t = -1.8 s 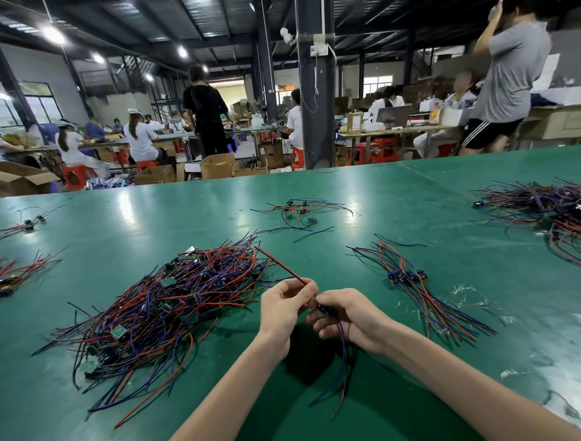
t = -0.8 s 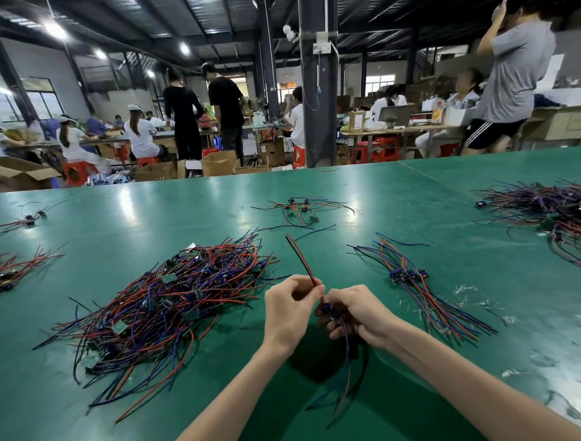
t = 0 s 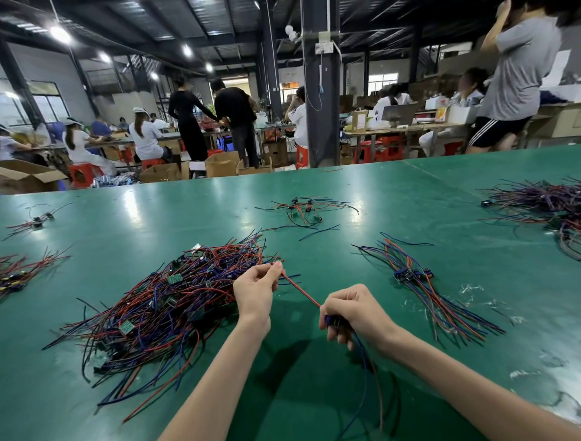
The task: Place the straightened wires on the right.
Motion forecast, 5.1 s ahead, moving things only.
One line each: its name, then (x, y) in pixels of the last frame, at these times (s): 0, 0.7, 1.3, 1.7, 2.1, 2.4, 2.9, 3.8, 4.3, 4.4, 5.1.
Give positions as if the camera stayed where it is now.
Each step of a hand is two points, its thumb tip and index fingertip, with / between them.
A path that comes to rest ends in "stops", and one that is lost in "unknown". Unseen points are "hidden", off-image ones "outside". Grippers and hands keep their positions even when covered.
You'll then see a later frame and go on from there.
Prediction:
small circuit board with wires: (332, 320) (333, 319) (332, 316) (328, 327) (348, 279) (346, 276) (335, 272) (365, 258) (355, 258) (351, 260) (335, 267)
left hand: (281, 263)/(279, 267) (271, 259)/(275, 265) (309, 272)/(309, 277) (275, 260)/(276, 262) (347, 301)/(353, 306) (354, 303)/(359, 306) (349, 299)/(351, 303) (371, 316)/(375, 317) (363, 294)/(376, 319) (353, 287)/(373, 314) (339, 289)/(353, 294)
right hand: (325, 313)/(321, 328) (323, 312)/(321, 326) (321, 308)/(319, 322) (323, 323)/(316, 336) (346, 269)/(335, 273) (345, 268)/(333, 272) (332, 284)/(331, 290) (359, 265)/(358, 271) (351, 266)/(348, 273) (346, 268)/(343, 275) (334, 280)/(326, 286)

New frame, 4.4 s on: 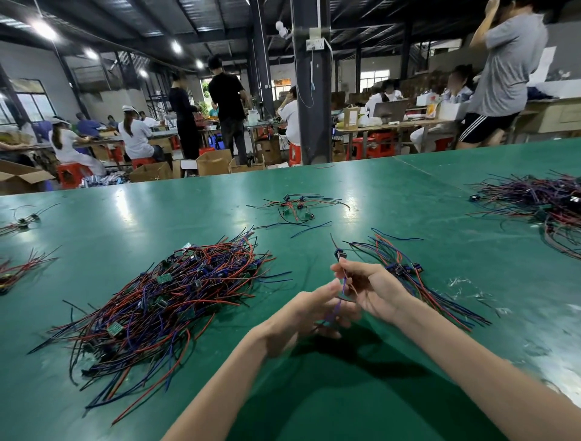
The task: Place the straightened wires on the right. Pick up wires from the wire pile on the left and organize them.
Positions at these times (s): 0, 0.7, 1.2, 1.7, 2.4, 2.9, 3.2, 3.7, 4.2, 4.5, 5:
small circuit board with wires: (340, 256) (325, 263) (330, 262) (354, 251) (357, 236) (396, 265) (404, 265) hidden hidden hidden hidden
left hand: (342, 283)/(363, 308) (329, 285)/(344, 289) (343, 300)/(350, 302) (372, 316)/(379, 319) (378, 327)/(386, 330) (330, 281)/(338, 292) (320, 281)/(331, 291) (247, 274)/(257, 254) (209, 279)/(204, 266) (212, 257)/(214, 261) (266, 235)/(269, 232)
right hand: (337, 264)/(333, 271) (324, 276)/(317, 282) (325, 271)/(323, 279) (347, 259)/(346, 265) (353, 246)/(351, 254) (402, 265)/(403, 276) (407, 269)/(421, 281) (404, 260)/(410, 261) (324, 276)/(332, 276) (321, 277)/(331, 277) (301, 288)/(298, 292)

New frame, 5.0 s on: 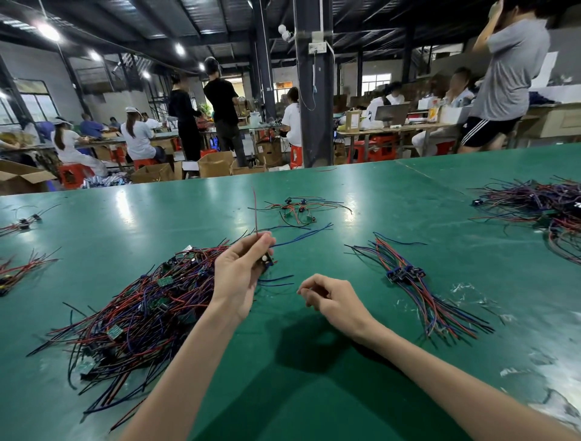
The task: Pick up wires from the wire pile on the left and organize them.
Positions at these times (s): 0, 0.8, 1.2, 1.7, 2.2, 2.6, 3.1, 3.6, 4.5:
small circuit board with wires: (266, 258) (282, 268) (301, 293) (307, 298) (311, 303) (313, 309) (312, 312) (313, 312) (309, 320)
left hand: (268, 239)/(271, 236) (275, 254)/(279, 255) (300, 278)/(298, 276) (295, 278)/(281, 256) (300, 277)/(294, 266) (300, 275)/(297, 277) (297, 273)/(298, 281) (296, 276)/(294, 284) (258, 259)/(262, 269)
right hand: (302, 292)/(300, 296) (293, 293)/(283, 307) (297, 285)/(294, 306) (298, 288)/(290, 294) (304, 291)/(297, 301) (302, 297)/(300, 312) (300, 302)/(297, 319) (305, 304)/(305, 319) (296, 310)/(294, 329)

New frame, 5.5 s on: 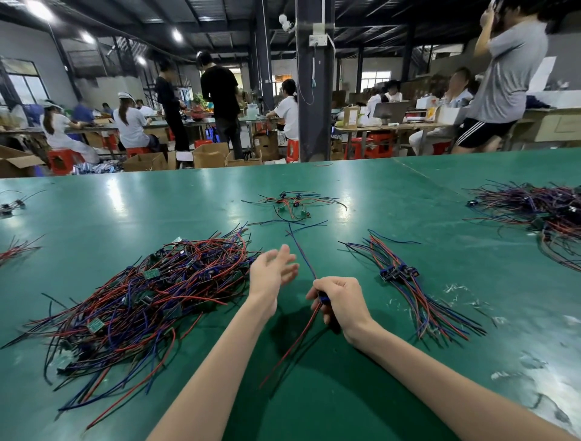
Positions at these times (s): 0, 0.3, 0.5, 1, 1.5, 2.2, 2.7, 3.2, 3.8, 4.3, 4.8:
small circuit board with wires: (323, 297) (325, 293) (324, 293) (307, 310) (305, 315) (306, 321) (314, 302) (328, 275) (325, 271) (329, 264) (330, 260)
left hand: (286, 247)/(287, 253) (322, 272)/(322, 274) (317, 271)/(317, 275) (273, 251)/(273, 254) (262, 253)/(262, 253) (269, 246)/(257, 238) (273, 239)/(262, 245) (318, 283)/(323, 287) (321, 279)/(325, 289) (323, 281)/(331, 282) (328, 281)/(335, 276)
right hand: (315, 286)/(310, 302) (317, 278)/(313, 293) (315, 279)/(309, 294) (298, 299)/(296, 320) (297, 306)/(294, 326) (289, 313)/(292, 334) (301, 289)/(297, 307) (325, 263)/(315, 273) (313, 280)/(307, 280) (317, 269)/(314, 276) (319, 265)/(323, 275)

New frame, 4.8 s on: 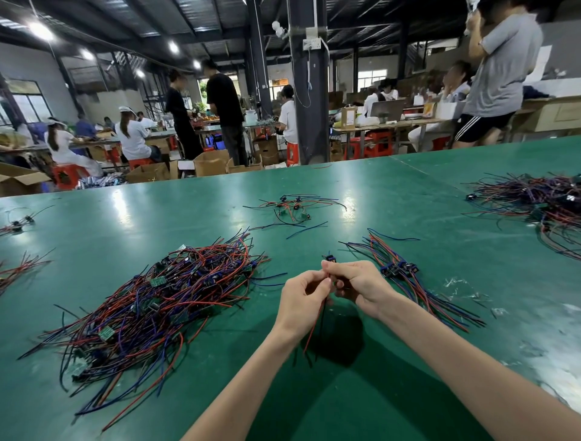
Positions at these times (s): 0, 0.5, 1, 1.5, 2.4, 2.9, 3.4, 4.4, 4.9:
small circuit board with wires: (330, 260) (330, 259) (350, 249) (359, 245) (341, 259) (330, 252) (363, 235) (404, 264) hidden
left hand: (328, 280)/(335, 275) (329, 280)/(335, 275) (348, 288)/(355, 287) (359, 288)/(361, 302) (337, 272)/(356, 290) (336, 275)/(341, 283) (376, 307)/(380, 318) (333, 287)/(335, 296) (234, 249)/(242, 239)
right hand: (319, 266)/(323, 275) (318, 263)/(321, 274) (339, 250)/(340, 260) (349, 246)/(349, 255) (333, 253)/(335, 262) (319, 258)/(320, 270) (354, 234)/(354, 246) (411, 256)/(430, 260) (343, 261)/(359, 281)

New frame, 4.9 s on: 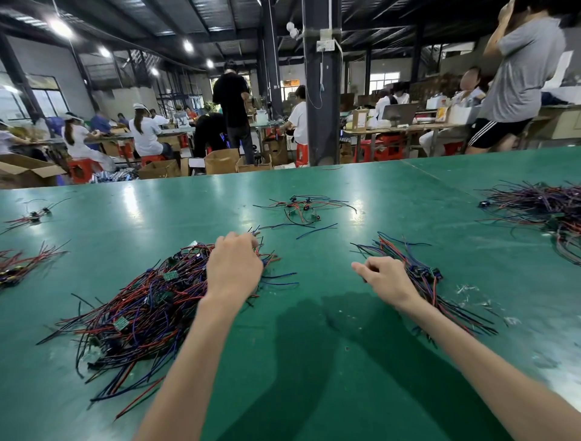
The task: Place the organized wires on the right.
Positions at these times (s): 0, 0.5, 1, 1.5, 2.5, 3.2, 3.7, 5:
small circuit board with wires: hidden hidden (225, 225) (321, 269) (327, 298) (328, 302) (324, 304) (335, 322)
left hand: (246, 246)/(255, 238) (227, 275)/(226, 266) (237, 217)/(236, 214) (317, 275)/(318, 245) (329, 289)/(337, 292) (330, 288)/(332, 298) (330, 293)/(334, 293) (344, 312)/(347, 318)
right hand: (353, 263)/(369, 284) (351, 262)/(363, 281) (348, 262)/(361, 282) (327, 273)/(319, 280) (323, 280)/(326, 278) (326, 281)/(327, 280) (323, 284)/(322, 284) (354, 256)/(353, 268)

